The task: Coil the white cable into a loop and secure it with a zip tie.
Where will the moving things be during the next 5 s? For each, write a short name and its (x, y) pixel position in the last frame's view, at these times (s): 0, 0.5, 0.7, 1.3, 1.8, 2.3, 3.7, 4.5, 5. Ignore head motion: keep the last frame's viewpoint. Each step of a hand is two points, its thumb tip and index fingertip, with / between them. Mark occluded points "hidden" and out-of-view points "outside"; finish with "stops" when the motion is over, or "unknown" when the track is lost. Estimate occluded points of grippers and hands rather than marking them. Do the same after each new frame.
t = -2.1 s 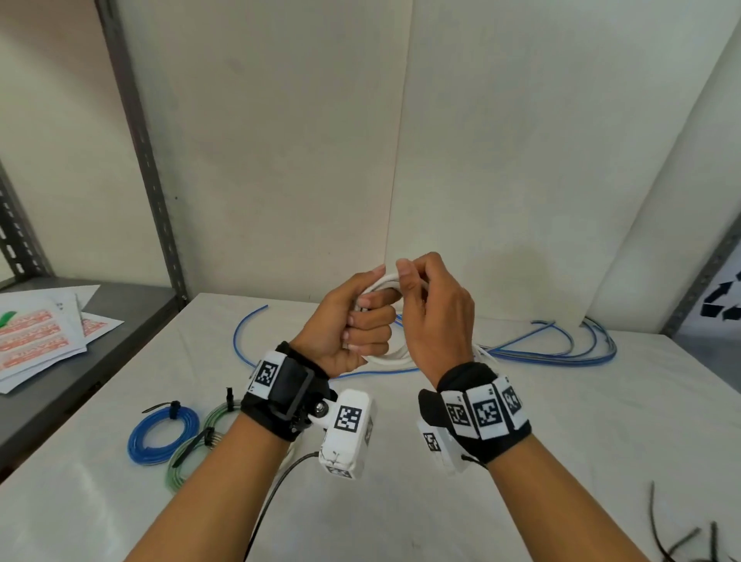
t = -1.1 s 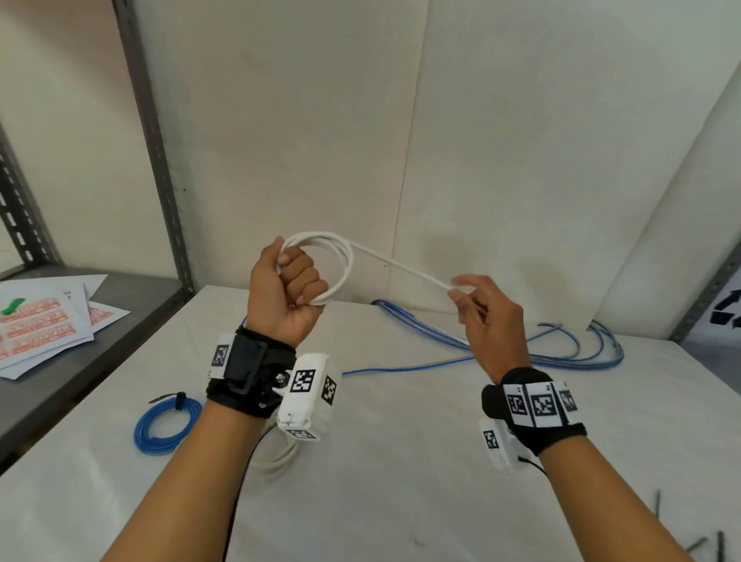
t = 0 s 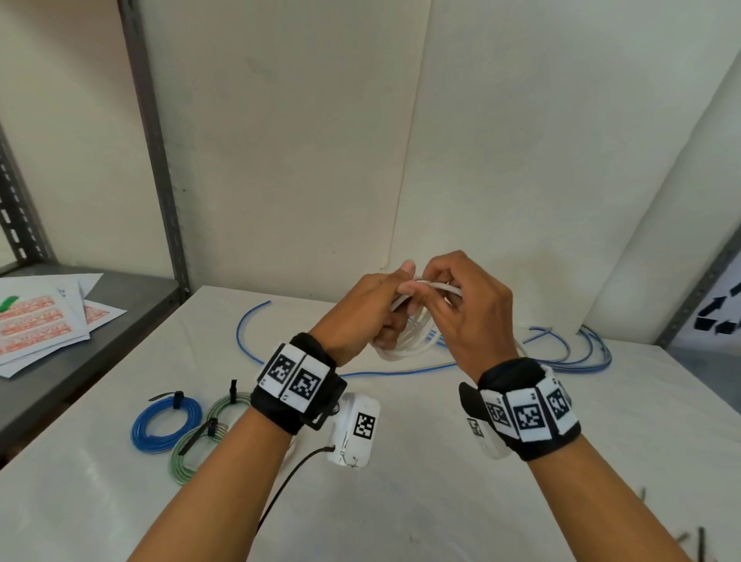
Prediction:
white cable: (410, 324) (392, 313) (376, 305) (405, 317) (333, 281) (338, 282) (409, 339) (411, 302) (427, 318)
left hand: (412, 261)/(402, 308) (378, 263)/(366, 302) (360, 255)/(350, 295) (381, 273)/(396, 316) (297, 249)/(301, 284) (298, 246)/(309, 276) (402, 284)/(390, 323) (389, 278)/(386, 319) (386, 275)/(411, 279)
right hand: (406, 281)/(429, 278) (416, 270)/(401, 271) (403, 283)/(397, 288) (446, 289)/(419, 311) (414, 314)/(413, 307) (418, 340)/(408, 343) (424, 287)/(418, 291) (434, 284)/(416, 298) (466, 271)/(458, 307)

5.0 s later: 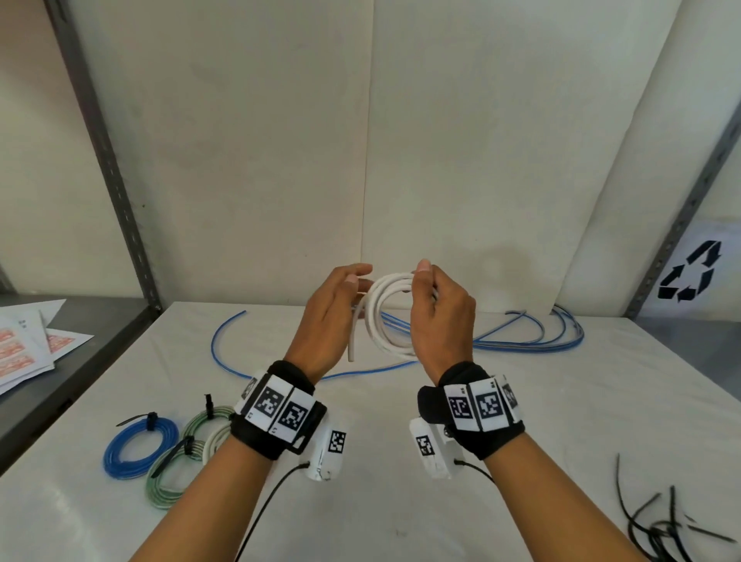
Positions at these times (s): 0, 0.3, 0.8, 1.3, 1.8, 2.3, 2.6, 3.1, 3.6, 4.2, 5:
white cable: (391, 313) (373, 331) (381, 329) (355, 323) (338, 318) (348, 315) (351, 313) (361, 324) (345, 315) (351, 309) (356, 335)
left hand: (348, 275)/(373, 276) (370, 275)/(385, 319) (373, 272)/(373, 317) (329, 282)/(321, 310) (307, 289)/(302, 312) (314, 279)/(312, 308) (319, 279)/(316, 307) (329, 282)/(325, 315) (307, 279)/(311, 311) (315, 273)/(332, 294) (317, 284)/(326, 293)
right hand: (425, 263)/(420, 299) (390, 280)/(392, 308) (401, 273)/(401, 282) (394, 316)/(386, 323) (383, 311)/(370, 304) (383, 319)/(380, 291) (406, 294)/(404, 278) (402, 288)/(404, 282) (387, 312)/(388, 288) (363, 314)/(373, 301) (382, 299)/(369, 315)

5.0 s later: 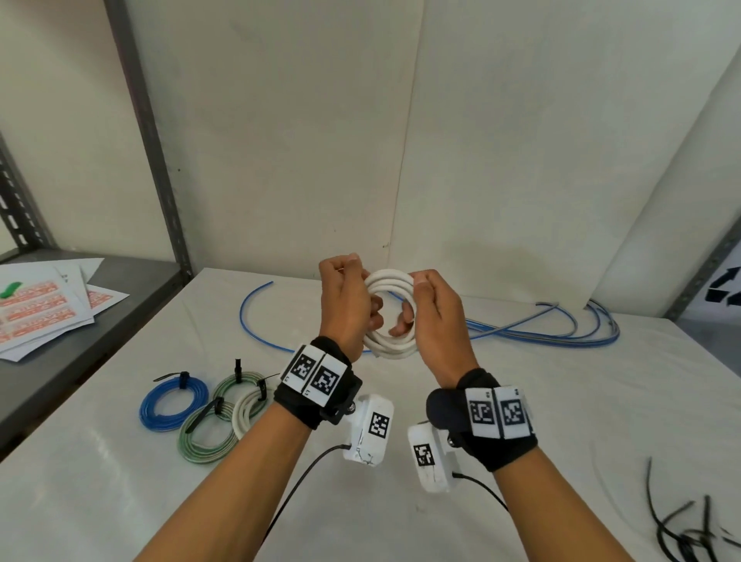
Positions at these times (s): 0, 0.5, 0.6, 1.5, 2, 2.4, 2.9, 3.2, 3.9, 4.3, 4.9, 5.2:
white cable: (390, 313) (424, 290) (428, 290) (422, 318) (511, 366) (567, 439) (523, 418) (486, 389) (444, 383) (442, 383) (436, 376) (429, 375)
white zip tie: (604, 487) (604, 487) hidden hidden hidden hidden (616, 477) (621, 365) (460, 364) (463, 348) (466, 342) (460, 342)
left hand: (354, 258)/(363, 267) (390, 244)/(414, 288) (395, 248)/(423, 294) (410, 275)/(424, 282) (490, 312)/(505, 328) (558, 370)/(562, 389) (513, 356)/(526, 373) (467, 334)/(482, 347) (417, 334)/(437, 338) (440, 330)/(437, 350) (444, 313)/(444, 323) (438, 313)/(443, 319)
right hand: (421, 278)/(405, 294) (462, 233)/(446, 289) (473, 235)/(451, 285) (454, 262)/(445, 298) (551, 320)/(550, 359) (614, 471)/(665, 467) (593, 455)/(605, 446) (595, 362)/(588, 359) (453, 357)/(457, 361) (452, 361)/(455, 367) (460, 321)/(452, 333) (452, 328)/(458, 350)

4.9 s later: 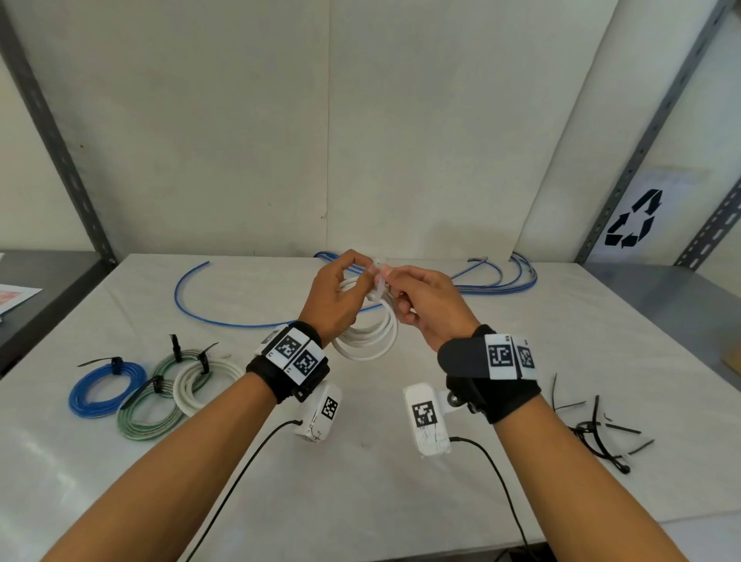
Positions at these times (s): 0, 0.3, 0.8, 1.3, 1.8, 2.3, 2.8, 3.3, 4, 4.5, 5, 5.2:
white cable: (367, 323) (361, 323) (360, 324) (358, 323) (355, 323) (370, 332) (366, 331) (367, 327) (363, 296) (350, 300) (327, 324) (322, 332)
white zip tie: (380, 282) (375, 282) (376, 283) (378, 280) (375, 287) (383, 287) (388, 283) (383, 277) (357, 262) (342, 267) (334, 279) (331, 290)
left hand: (370, 266)/(371, 275) (365, 267)/(370, 273) (364, 267)/(369, 273) (370, 269)/(375, 270) (374, 270)/(374, 274) (376, 273)/(379, 290) (386, 276)/(374, 296) (383, 268)/(376, 291) (337, 238)/(356, 264) (322, 265)/(336, 285) (324, 268)/(304, 293) (326, 278)/(306, 304)
right hand: (384, 271)/(377, 283) (378, 278)/(381, 295) (381, 282)/(388, 297) (382, 277)/(383, 288) (383, 266)/(374, 280) (399, 254)/(394, 264) (394, 250)/(389, 260) (387, 255)/(382, 283) (387, 247)/(378, 282) (369, 254)/(368, 292) (349, 271)/(343, 283) (344, 291)/(339, 296)

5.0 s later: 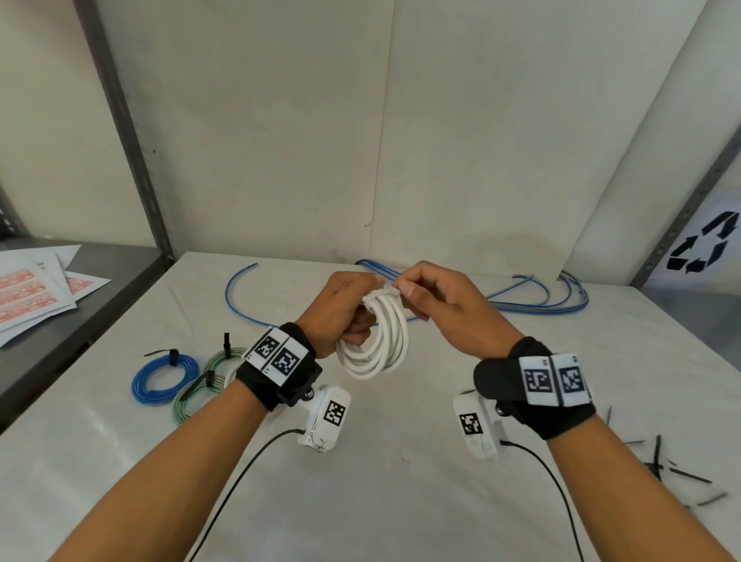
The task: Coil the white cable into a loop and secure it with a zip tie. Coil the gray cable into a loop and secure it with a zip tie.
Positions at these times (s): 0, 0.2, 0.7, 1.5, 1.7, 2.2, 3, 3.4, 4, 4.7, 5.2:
white cable: (375, 335) (370, 343) (358, 343) (340, 326) (325, 318) (310, 311) (292, 365) (281, 384) (284, 413) stops
white zip tie: (388, 291) (385, 302) (369, 301) (355, 291) (336, 286) (318, 301) (289, 325) hidden hidden hidden hidden
blue-gray cable: (412, 319) (412, 319) (412, 319) (412, 319) (412, 319) (412, 319) (412, 319) (412, 319) (412, 319) (382, 343) (392, 369)
left hand: (377, 279)/(358, 304) (379, 289)/(360, 315) (384, 295)/(357, 311) (337, 287)/(341, 305) (312, 279)/(302, 298) (278, 272)/(292, 299) (275, 354)/(280, 355) (264, 362)/(270, 343) (333, 309)/(335, 300) (352, 344)/(348, 334) (388, 361)/(382, 338)
right hand: (404, 284)/(396, 295) (398, 305)/(392, 308) (383, 304)/(385, 315) (366, 293)/(363, 301) (372, 280)/(360, 287) (315, 301)/(320, 301) (312, 323)/(310, 340) (289, 368)/(301, 363) (361, 336)/(364, 329) (399, 349)/(395, 343) (402, 372)/(397, 365)

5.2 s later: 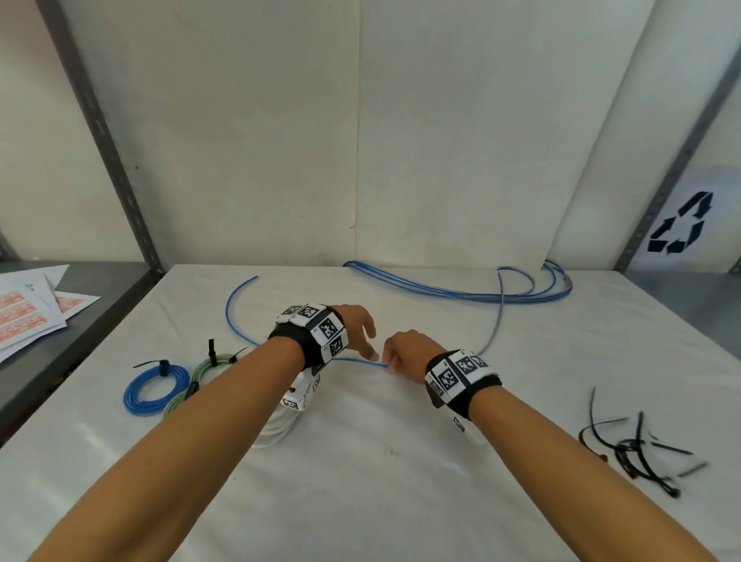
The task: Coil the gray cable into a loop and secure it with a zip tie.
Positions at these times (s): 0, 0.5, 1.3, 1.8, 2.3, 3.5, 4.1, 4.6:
blue-gray cable: (375, 364) (424, 219) (338, 242) (337, 237) (351, 257) (331, 279) (328, 246) (332, 245)
left hand: (375, 357)/(370, 336) (370, 230)/(359, 254) (249, 204)/(275, 225) (301, 217)/(312, 231) (340, 257)/(353, 259) (343, 255)/(346, 281) (320, 234)/(322, 255) (324, 233)/(323, 255)
right hand: (390, 368)/(386, 361) (481, 219)/(464, 219) (478, 240)/(418, 249) (394, 238)/(399, 230) (362, 258)/(352, 252) (350, 263)/(349, 256) (381, 239)/(380, 244) (358, 246)/(352, 237)

